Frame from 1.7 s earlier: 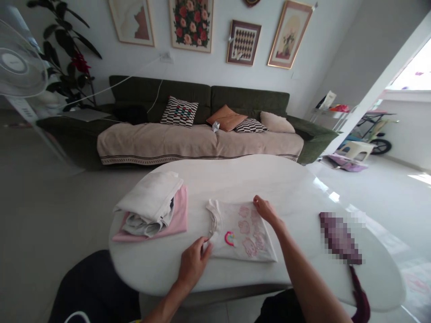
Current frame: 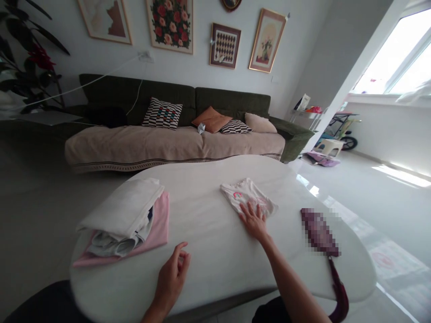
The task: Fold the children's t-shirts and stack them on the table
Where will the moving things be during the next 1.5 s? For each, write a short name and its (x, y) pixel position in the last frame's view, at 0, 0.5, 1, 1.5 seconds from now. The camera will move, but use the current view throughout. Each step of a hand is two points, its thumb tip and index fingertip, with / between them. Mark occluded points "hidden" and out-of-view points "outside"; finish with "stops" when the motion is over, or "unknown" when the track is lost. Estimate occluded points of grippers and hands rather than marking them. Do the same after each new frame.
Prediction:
white t-shirt with pink print: (249, 199) (282, 190) stops
left hand: (188, 256)/(187, 245) (192, 252)/(190, 246) (190, 255)/(192, 249) (171, 253)/(177, 251)
right hand: (241, 214)/(242, 205) (271, 195)/(273, 191) (250, 205)/(258, 199) (211, 248)/(217, 233)

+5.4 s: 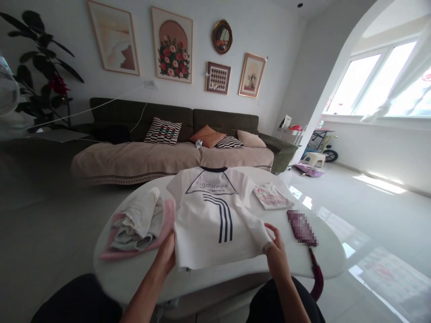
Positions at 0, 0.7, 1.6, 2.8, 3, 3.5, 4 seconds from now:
white t-shirt with navy number 7: (215, 215) (214, 224) (214, 227) (217, 230) stops
left hand: (180, 224)/(187, 225) (179, 247)/(181, 240) (200, 252)/(203, 238) (211, 225)/(209, 213) (211, 225)/(208, 213) unknown
right hand: (265, 232)/(265, 227) (264, 247)/(262, 251) (255, 259)/(254, 253) (239, 228)/(238, 219) (235, 231)/(236, 220) (220, 206)/(222, 199) (220, 205)/(223, 199)

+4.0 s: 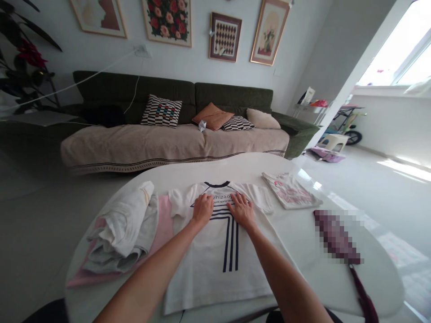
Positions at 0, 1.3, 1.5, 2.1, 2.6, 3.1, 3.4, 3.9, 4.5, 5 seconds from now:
left hand: (212, 201)/(213, 201) (229, 199)/(231, 192) (230, 199)/(232, 191) (236, 202)/(234, 192) unknown
right hand: (229, 204)/(232, 195) (230, 203)/(235, 195) (233, 202)/(235, 195) (271, 203)/(273, 207) (264, 200)/(263, 198) (274, 198)/(267, 188) (271, 203)/(269, 191) (259, 205)/(256, 196) (223, 198)/(223, 188) (222, 195)/(223, 187)

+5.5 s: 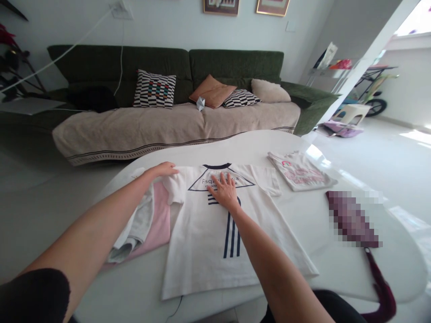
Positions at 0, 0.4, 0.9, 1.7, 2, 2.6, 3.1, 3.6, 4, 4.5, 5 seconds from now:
white t-shirt with navy number 7: (224, 222) (224, 222) (224, 221) (225, 221) (224, 222) (226, 222) (224, 227) (237, 226) stops
left hand: (179, 174)/(174, 175) (174, 173)/(168, 175) (168, 174)/(163, 174) (167, 185)/(164, 185) (170, 189)/(166, 187) (168, 188)/(165, 178) (171, 172)/(175, 177) (203, 166)/(204, 158) (218, 175)/(217, 168) (220, 187)/(215, 177) (218, 182)/(214, 173)

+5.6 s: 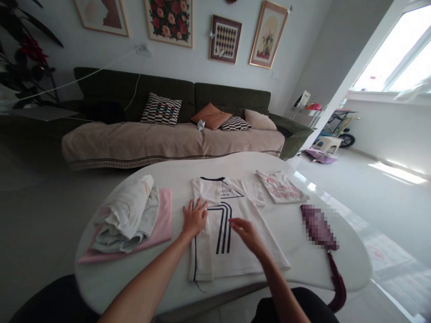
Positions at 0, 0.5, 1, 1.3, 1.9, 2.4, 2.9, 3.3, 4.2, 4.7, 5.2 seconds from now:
white t-shirt with navy number 7: (226, 225) (227, 225) (228, 224) (220, 224) stops

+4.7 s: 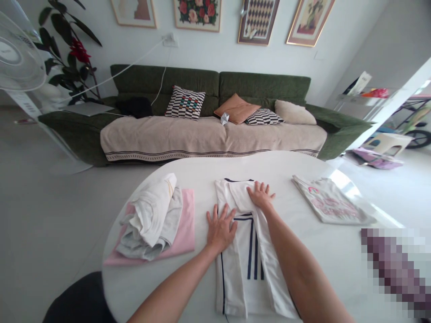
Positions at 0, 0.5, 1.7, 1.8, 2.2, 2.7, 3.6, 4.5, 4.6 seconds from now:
white t-shirt with navy number 7: (249, 241) (249, 241) (249, 241) (249, 241) (249, 264) outside (242, 265) (262, 228) (261, 248)
left hand: (236, 223)/(236, 210) (236, 223)/(236, 210) outside/(245, 295) outside/(245, 297) outside outside (218, 231)/(220, 225) (225, 220)/(228, 216) (219, 229)/(224, 229)
right hand: (248, 187)/(256, 182) (249, 203)/(257, 195) outside/(290, 299) outside/(290, 303) outside outside (266, 234)/(260, 227) (326, 308)/(314, 289) outside

